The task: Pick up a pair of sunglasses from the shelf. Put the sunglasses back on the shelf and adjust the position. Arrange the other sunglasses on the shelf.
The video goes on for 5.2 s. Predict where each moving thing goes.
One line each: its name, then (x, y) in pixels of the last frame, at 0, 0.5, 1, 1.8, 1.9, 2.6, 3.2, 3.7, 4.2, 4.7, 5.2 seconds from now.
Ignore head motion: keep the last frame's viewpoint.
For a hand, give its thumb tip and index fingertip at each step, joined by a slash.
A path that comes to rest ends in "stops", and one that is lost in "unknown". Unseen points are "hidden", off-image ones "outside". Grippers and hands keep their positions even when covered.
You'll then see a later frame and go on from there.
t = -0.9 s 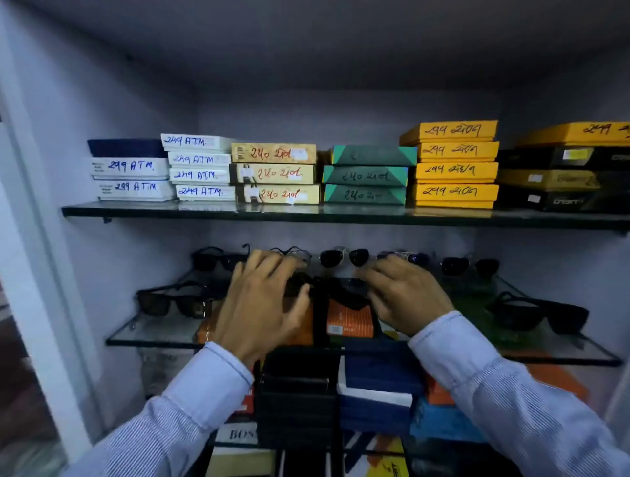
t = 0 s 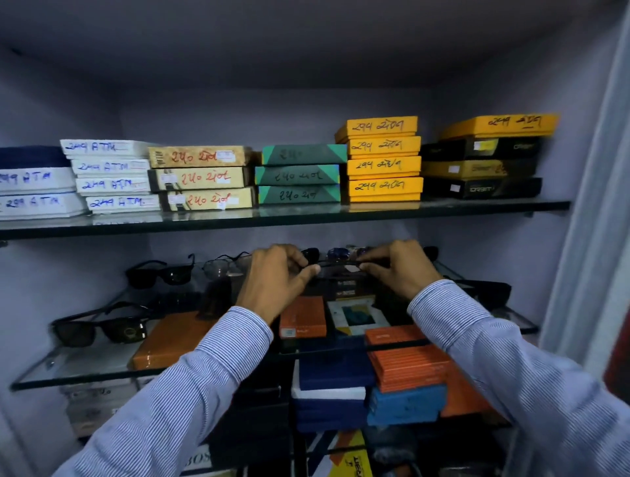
black sunglasses: (341, 272) (373, 292) (379, 305) (397, 297) stops
brown-tinted sunglasses: (250, 293) (250, 293) (250, 293) (258, 293) (263, 293) (283, 289) (302, 310) (301, 315) hidden hidden hidden
dark brown sunglasses: (215, 299) (215, 299) (215, 299) hidden hidden hidden hidden hidden (234, 291) (217, 288) (199, 290)
left hand: (319, 266)/(307, 268) (345, 276)/(333, 279) (351, 287)/(337, 283) (238, 294)/(239, 292) (243, 291)/(238, 288) (243, 271)/(237, 272) (265, 294)/(260, 294) (242, 276)/(230, 282) (214, 301)/(203, 283) (184, 287)/(189, 279) (168, 285)/(172, 278)
right hand: (364, 267)/(359, 259) (401, 278)/(409, 271) (408, 290)/(416, 283) (279, 277)/(275, 272) (270, 282)/(270, 276) (297, 275)/(309, 271) (318, 296)/(331, 284) (305, 288)/(323, 272) (236, 287)/(240, 277) (224, 280)/(236, 271) (215, 269)/(223, 273)

